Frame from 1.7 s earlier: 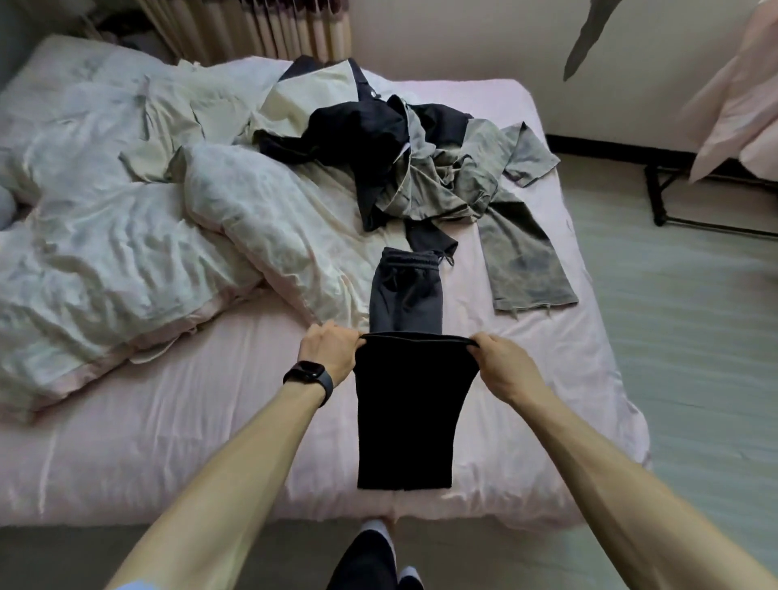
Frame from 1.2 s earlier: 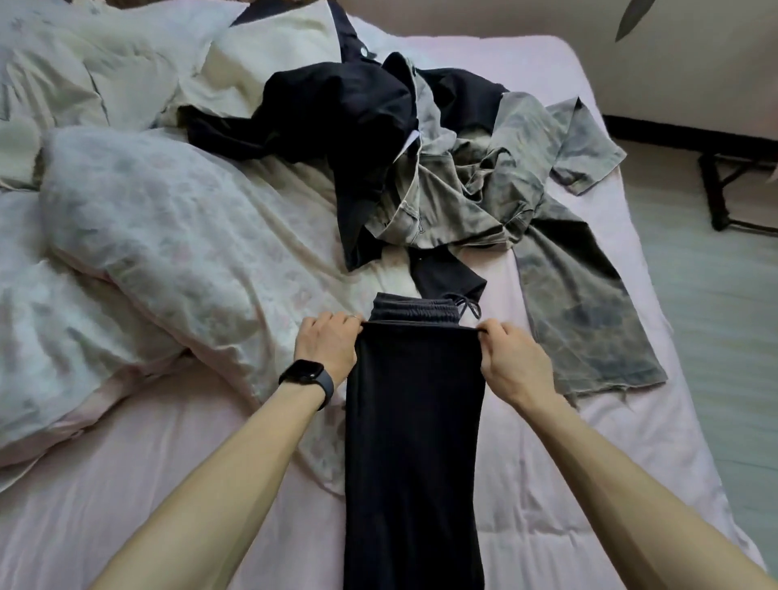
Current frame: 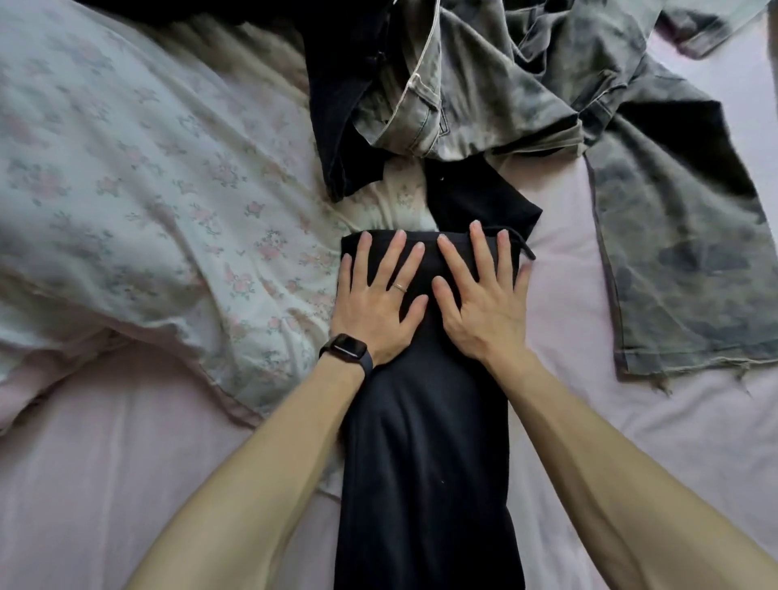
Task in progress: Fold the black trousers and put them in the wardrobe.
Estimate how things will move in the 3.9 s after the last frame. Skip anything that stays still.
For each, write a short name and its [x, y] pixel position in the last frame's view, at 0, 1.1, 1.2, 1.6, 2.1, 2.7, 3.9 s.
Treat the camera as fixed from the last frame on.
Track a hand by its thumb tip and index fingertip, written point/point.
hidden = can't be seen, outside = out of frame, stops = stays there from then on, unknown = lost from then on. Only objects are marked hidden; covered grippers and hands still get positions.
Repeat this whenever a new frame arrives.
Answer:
black trousers: [428, 408] [427, 410] [427, 410] [427, 410] [427, 410] [427, 410] [441, 465]
left hand: [418, 299]/[412, 248] [374, 542]/[373, 480] [377, 569]/[370, 498] outside/[418, 552] outside outside [365, 385]/[376, 365]
right hand: [440, 283]/[449, 240] [486, 549]/[501, 492] [497, 563]/[529, 507] outside/[471, 563] outside outside [513, 397]/[505, 384]

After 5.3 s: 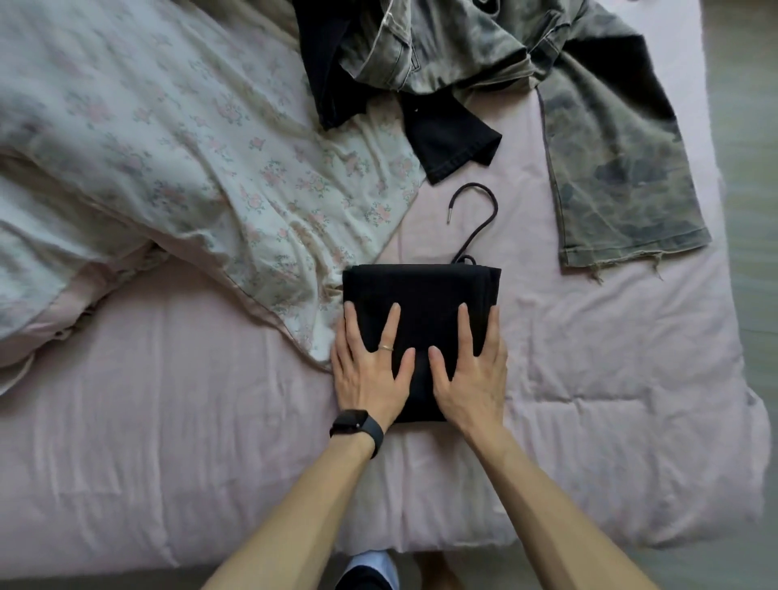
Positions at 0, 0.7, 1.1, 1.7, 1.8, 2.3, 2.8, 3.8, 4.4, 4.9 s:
black trousers: [421, 341] [425, 336] [467, 349] [458, 358] [448, 364] hidden hidden hidden hidden hidden
left hand: [409, 351]/[390, 308] [417, 344]/[396, 294] [460, 365]/[441, 314] [462, 379]/[423, 328] [449, 386]/[401, 330] unknown
right hand: [435, 351]/[467, 308] [432, 342]/[457, 293] [479, 363]/[501, 315] [503, 386]/[486, 319] [492, 391]/[470, 316] unknown

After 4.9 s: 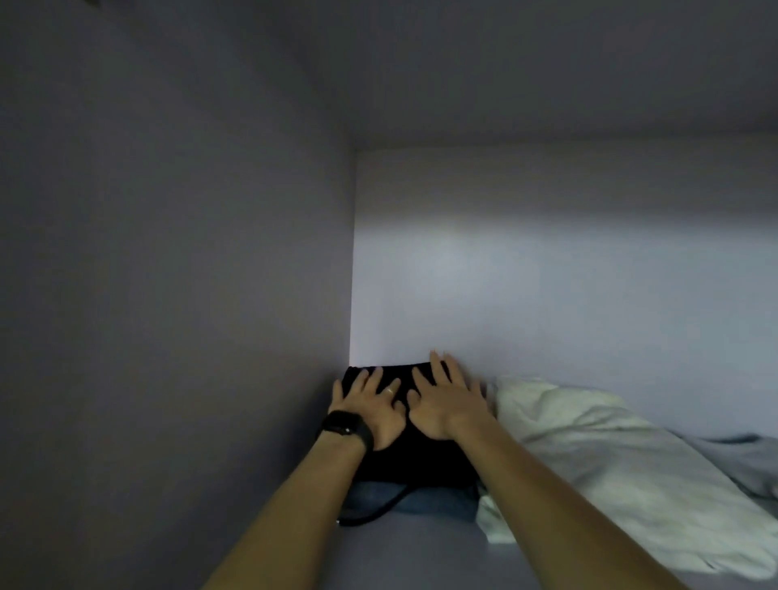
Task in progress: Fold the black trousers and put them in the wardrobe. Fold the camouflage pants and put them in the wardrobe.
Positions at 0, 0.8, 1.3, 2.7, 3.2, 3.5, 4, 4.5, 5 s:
black trousers: [408, 432] [388, 424] hidden hidden hidden hidden hidden hidden hidden
left hand: [398, 399]/[395, 373] [458, 460]/[451, 417] unknown
right hand: [411, 388]/[421, 361] [519, 480]/[505, 421] unknown

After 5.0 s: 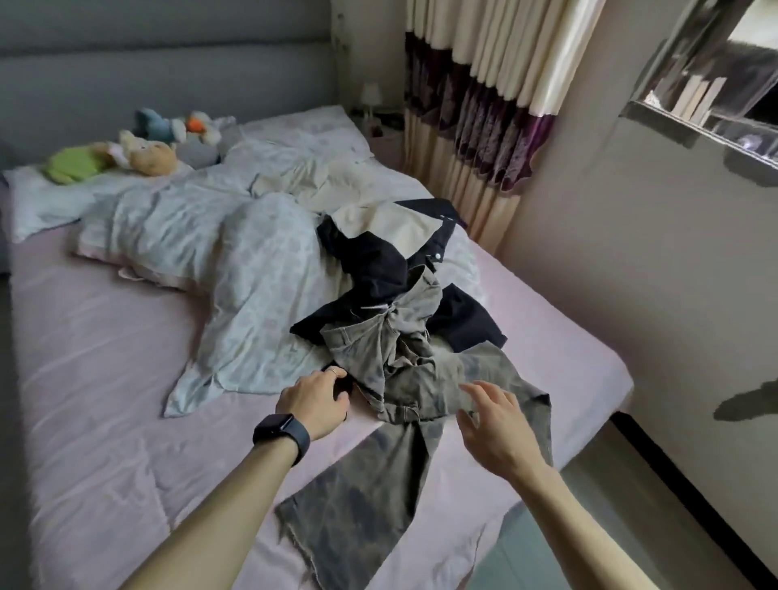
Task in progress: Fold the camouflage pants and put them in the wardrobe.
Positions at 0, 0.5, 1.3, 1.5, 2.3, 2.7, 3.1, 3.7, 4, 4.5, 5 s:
camouflage pants: [413, 408] [413, 408] [439, 378] [451, 448] hidden hidden hidden hidden hidden hidden hidden
left hand: [343, 389]/[344, 372] [349, 345]/[342, 321] [363, 351]/[345, 363] [359, 385]/[328, 416] unknown
right hand: [458, 412]/[460, 386] [424, 301]/[427, 269] [488, 295]/[494, 288] [506, 338]/[514, 351] unknown

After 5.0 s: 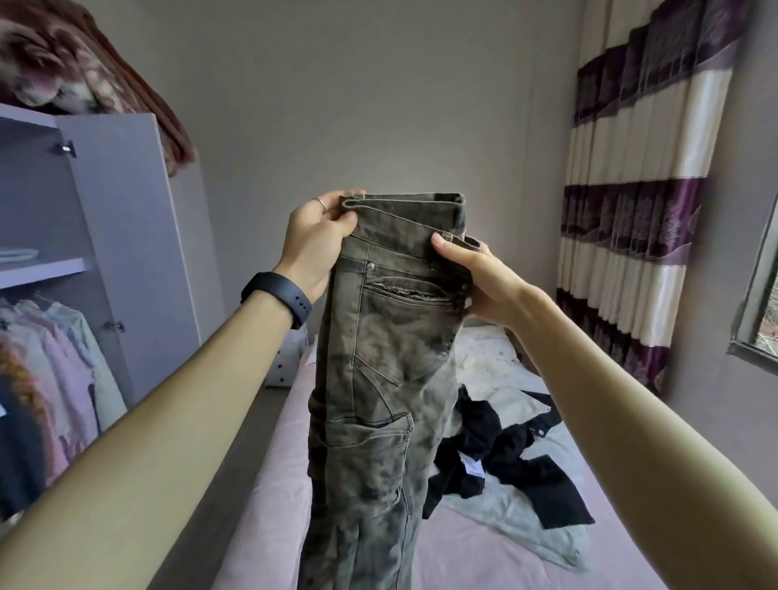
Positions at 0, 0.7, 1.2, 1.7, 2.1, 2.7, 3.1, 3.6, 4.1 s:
camouflage pants: [383, 401] [427, 559] [374, 515] [342, 466] [348, 456] [376, 589] [376, 589] [376, 589] [364, 550]
left hand: [348, 224]/[364, 202] [300, 305]/[311, 276] [291, 351]/[296, 330] [312, 419]/[317, 412] [324, 408]/[327, 402] [335, 430]/[339, 424] [337, 501]/[341, 495] outside outside
right hand: [427, 245]/[431, 250] [447, 322]/[458, 320] [384, 355]/[399, 361] [363, 422]/[375, 428] [364, 408]/[373, 415] [368, 429]/[373, 421] [367, 480]/[368, 475] outside outside

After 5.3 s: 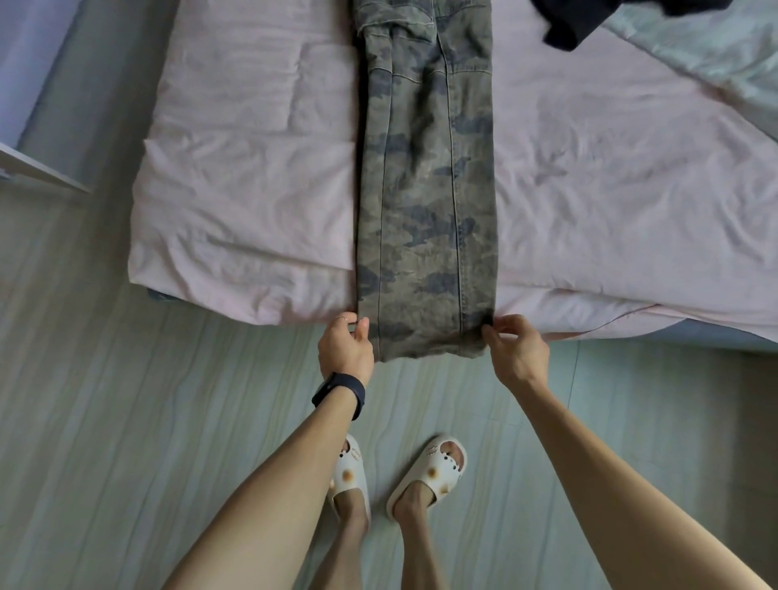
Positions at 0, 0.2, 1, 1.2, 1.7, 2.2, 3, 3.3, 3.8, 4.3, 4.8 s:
camouflage pants: [428, 134] [427, 139] [423, 146] [416, 148] [389, 206] hidden hidden hidden outside outside [409, 15]
left hand: [361, 317]/[355, 320] [377, 330]/[363, 324] [354, 393]/[341, 420] [353, 405]/[339, 428] [269, 520]/[258, 526] outside unknown
right hand: [489, 324]/[494, 327] [485, 325]/[498, 326] [505, 392]/[509, 423] [480, 422]/[492, 424] [490, 553]/[485, 549] outside unknown

